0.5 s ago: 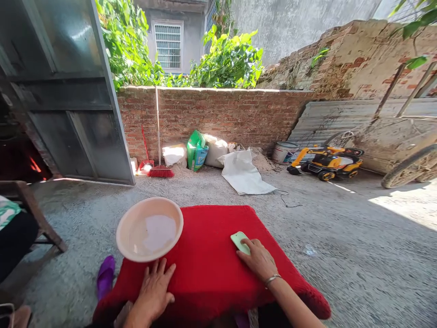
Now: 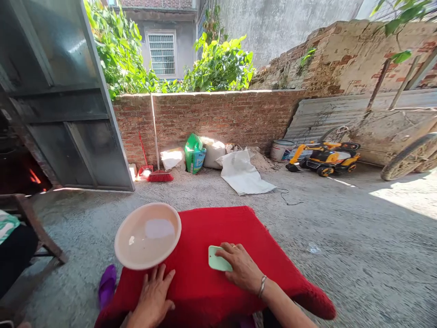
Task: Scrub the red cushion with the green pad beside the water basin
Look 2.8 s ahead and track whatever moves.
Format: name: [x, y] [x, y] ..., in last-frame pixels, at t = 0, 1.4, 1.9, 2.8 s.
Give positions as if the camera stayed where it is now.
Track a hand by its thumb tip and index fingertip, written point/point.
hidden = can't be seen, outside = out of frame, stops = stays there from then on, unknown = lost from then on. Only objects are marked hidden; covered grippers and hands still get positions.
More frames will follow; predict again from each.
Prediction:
light green scrubbing pad: [220, 259] [203, 263] [200, 229] [185, 217]
left hand: [163, 308]/[171, 271] [199, 276]/[201, 256] [204, 239]/[197, 228] [191, 221]/[183, 217]
right hand: [231, 272]/[215, 257] [228, 242]/[228, 230] stops

